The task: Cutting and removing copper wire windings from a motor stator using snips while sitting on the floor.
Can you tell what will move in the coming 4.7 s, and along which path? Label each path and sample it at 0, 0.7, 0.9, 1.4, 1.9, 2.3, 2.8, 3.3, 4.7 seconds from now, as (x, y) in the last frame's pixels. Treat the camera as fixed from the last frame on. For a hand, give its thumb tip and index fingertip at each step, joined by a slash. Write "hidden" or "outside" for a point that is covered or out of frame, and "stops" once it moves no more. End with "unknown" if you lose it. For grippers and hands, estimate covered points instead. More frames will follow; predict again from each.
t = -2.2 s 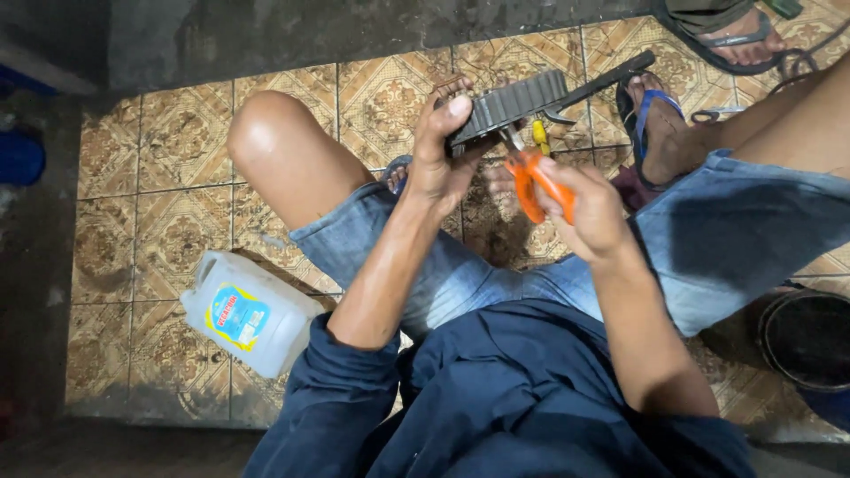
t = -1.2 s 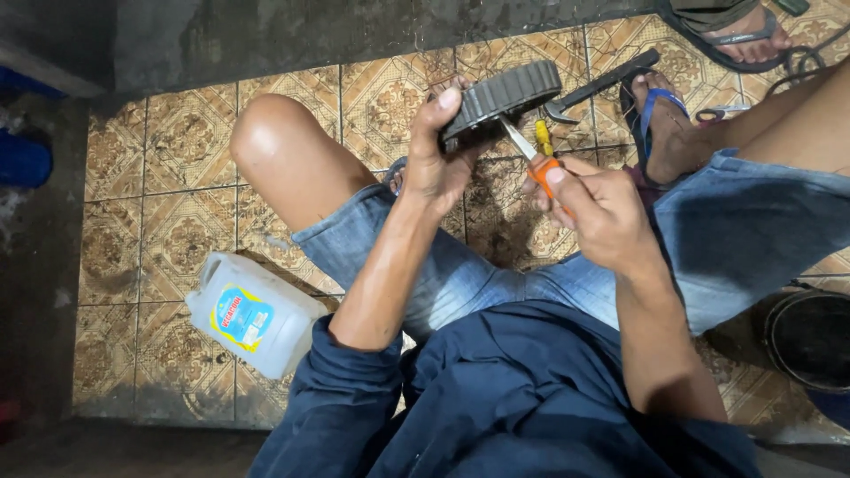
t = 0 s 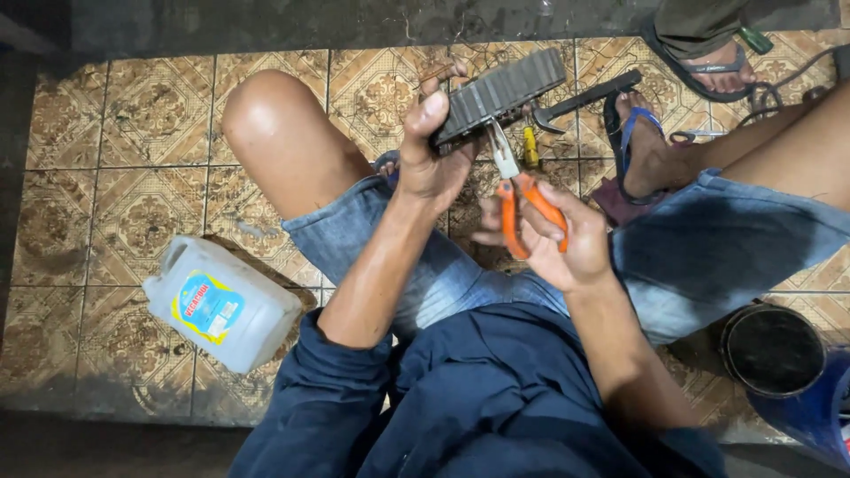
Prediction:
gray ribbed motor stator: (498, 98) (493, 98) (500, 99) (482, 91) (492, 91) (505, 93) (497, 84) (465, 86) (496, 98)
orange-handled needle-nose pliers: (518, 190) (505, 180) (501, 179) (515, 197) (542, 152) (544, 143) (523, 150) (508, 168) (514, 178)
left hand: (440, 109)/(437, 86) (447, 113)/(450, 84) (457, 111)/(440, 62) (421, 101)/(454, 64) (439, 106)/(455, 68) (461, 111)/(449, 80) (443, 92)/(464, 76) (386, 95)/(443, 64) (429, 112)/(443, 77)
right hand: (548, 188)/(514, 185) (495, 207)/(495, 196) (497, 199)/(490, 196) (551, 205)/(548, 233) (544, 180)/(543, 173) (557, 143)/(536, 160) (523, 176)/(519, 165) (507, 199)/(503, 179) (525, 201)/(499, 195)

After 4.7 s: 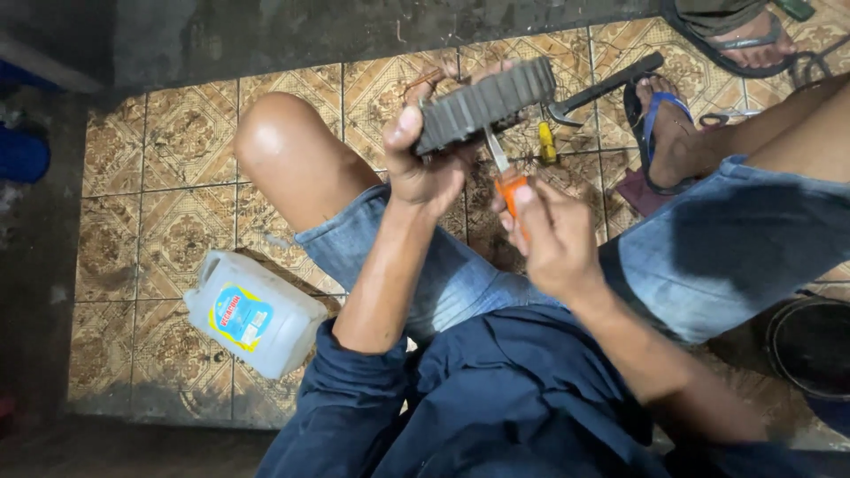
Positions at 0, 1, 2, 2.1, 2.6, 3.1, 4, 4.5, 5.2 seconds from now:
gray ribbed motor stator: (483, 106) (469, 93) (486, 103) (495, 105) (490, 103) (487, 105) (469, 82) (466, 90) (446, 89)
orange-handled needle-nose pliers: (510, 183) (523, 182) (557, 178) (548, 174) (512, 167) (508, 169) (485, 173) (501, 183) (485, 204)
left hand: (417, 125)/(429, 89) (417, 104)/(445, 81) (434, 121)/(430, 89) (441, 123)/(444, 85) (433, 119)/(431, 86) (423, 121)/(427, 87) (404, 88)/(443, 72) (406, 88)/(441, 74) (383, 77)/(424, 62)
right hand: (522, 206)/(496, 201) (537, 200)/(512, 194) (589, 184)/(539, 173) (579, 169)/(530, 169) (543, 156)/(564, 202) (539, 153)/(563, 206) (493, 193)/(464, 177) (530, 171)/(501, 204) (493, 214)/(478, 246)

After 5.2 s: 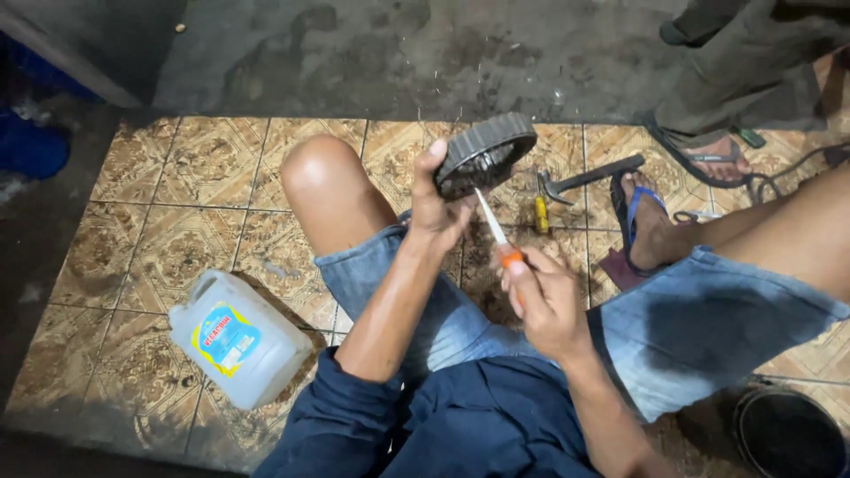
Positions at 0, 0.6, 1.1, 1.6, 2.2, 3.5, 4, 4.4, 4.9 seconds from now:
gray ribbed motor stator: (485, 155) (504, 166) (522, 172) (518, 172) (519, 177) (503, 158) (498, 164) (516, 170) (517, 172)
orange-handled needle-nose pliers: (507, 254) (528, 215) (528, 227) stops
left hand: (436, 137)/(469, 132) (459, 159)/(471, 154) (481, 163)/(494, 154) (473, 163)/(485, 146) (479, 163)/(481, 152) (461, 152)/(488, 139) (447, 167)/(473, 146) (473, 175)/(479, 156) (475, 173)/(488, 143)
right hand: (514, 263)/(496, 291) (550, 205)/(573, 247) (545, 221)/(510, 227) (547, 229)/(569, 277) (514, 237)/(508, 272) (514, 242)/(508, 261) (545, 227)/(515, 215) (515, 243)/(509, 288) (513, 239)/(505, 251)

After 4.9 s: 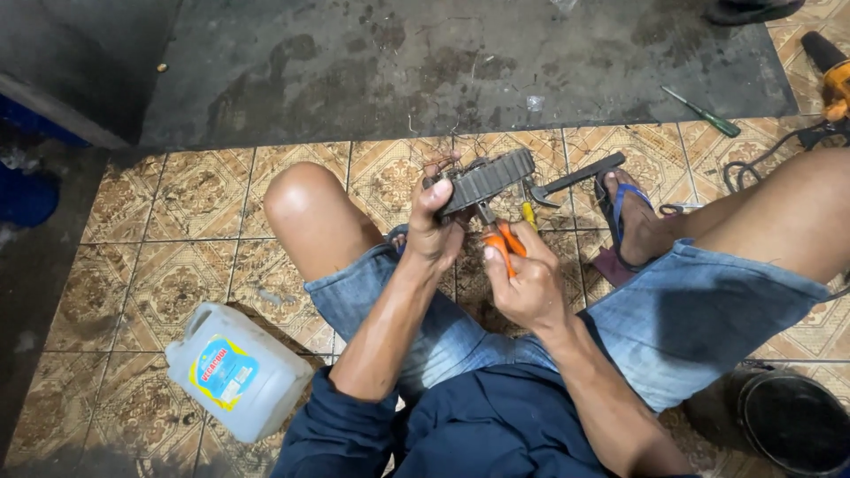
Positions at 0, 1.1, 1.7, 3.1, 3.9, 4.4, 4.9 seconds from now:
gray ribbed motor stator: (486, 182) (482, 175) (491, 182) (490, 190) (458, 184) (468, 183) (476, 181)
orange-handled needle-nose pliers: (497, 235) (525, 232) (515, 226) (521, 233) (520, 276) (519, 264) (524, 259)
left hand: (445, 186)/(456, 156) (448, 181)/(460, 138) (459, 190)/(469, 169) (453, 186)/(480, 157) (397, 198)/(451, 131) (412, 205)/(451, 137) (428, 196)/(453, 140)
right hand: (489, 247)/(483, 260) (519, 258)/(522, 274) (521, 232)/(505, 243) (532, 233)/(510, 232) (551, 276)/(570, 324) (549, 268)/(544, 307) (533, 273)/(512, 261)

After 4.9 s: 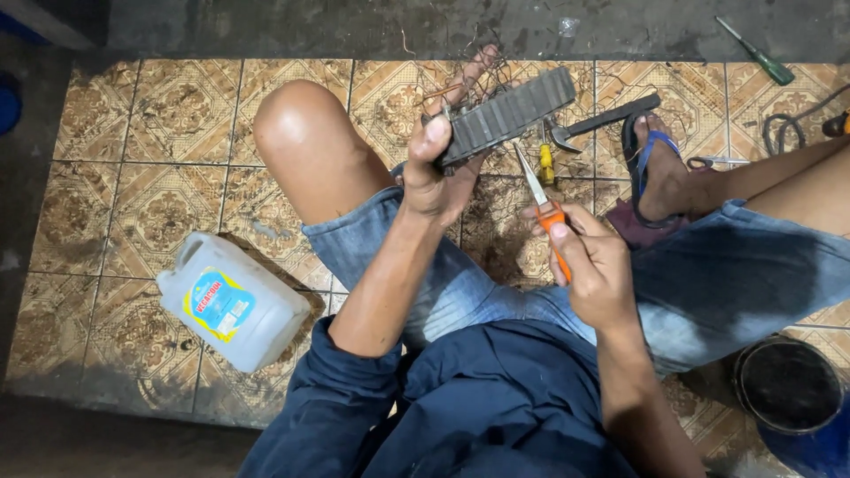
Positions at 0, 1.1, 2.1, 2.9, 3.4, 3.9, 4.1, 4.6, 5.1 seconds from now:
gray ribbed motor stator: (505, 118) (504, 110) (519, 121) (525, 133) (510, 122) (529, 128) (531, 128) (539, 128) (534, 136)
orange-handled needle-nose pliers: (549, 215) (543, 221) (543, 216) (571, 225) (545, 224) (551, 224) (553, 228) (564, 212) (544, 206)
left hand: (447, 134)/(479, 63) (440, 104)/(479, 90) (466, 130)/(513, 72) (504, 138)/(509, 120) (456, 120)/(494, 94) (478, 131)/(504, 109) (479, 133)/(506, 110) (485, 139)/(514, 110) (497, 159)/(507, 127)
right hand: (558, 231)/(534, 216) (556, 221)/(537, 265) (567, 222)/(528, 214) (568, 242)/(557, 292) (569, 234)/(532, 222) (570, 230)/(540, 237) (557, 247)/(549, 307) (591, 215)/(586, 257) (531, 214)/(532, 241)

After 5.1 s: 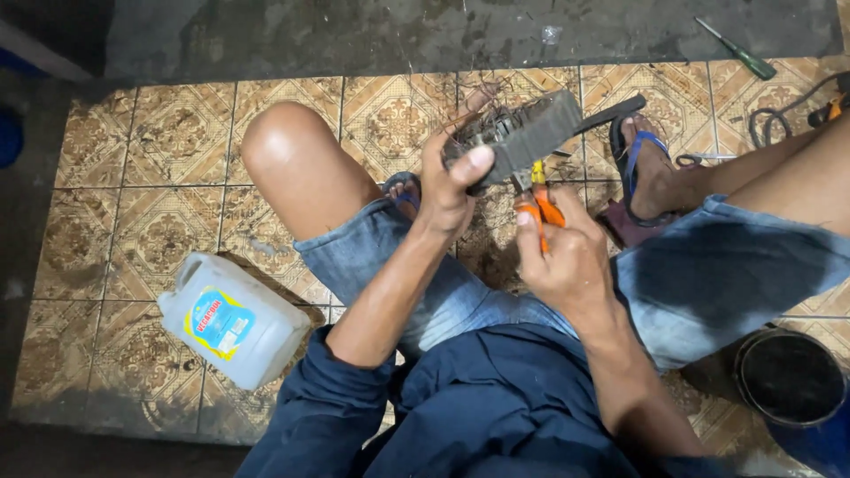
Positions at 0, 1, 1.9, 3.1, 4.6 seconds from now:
gray ribbed motor stator: (518, 139) (500, 122) (511, 126) (492, 128) (477, 117)
orange-handled needle-nose pliers: (533, 207) (548, 214) (537, 192) (556, 232) (520, 213)
left hand: (482, 163)/(492, 132) (442, 134)/(480, 105) (458, 127)/(498, 114) (456, 153)/(465, 74) (413, 101)/(457, 92)
right hand: (520, 216)/(523, 242) (579, 233)/(544, 218) (544, 202)/(513, 216) (574, 249)/(555, 269) (519, 237)/(520, 243)

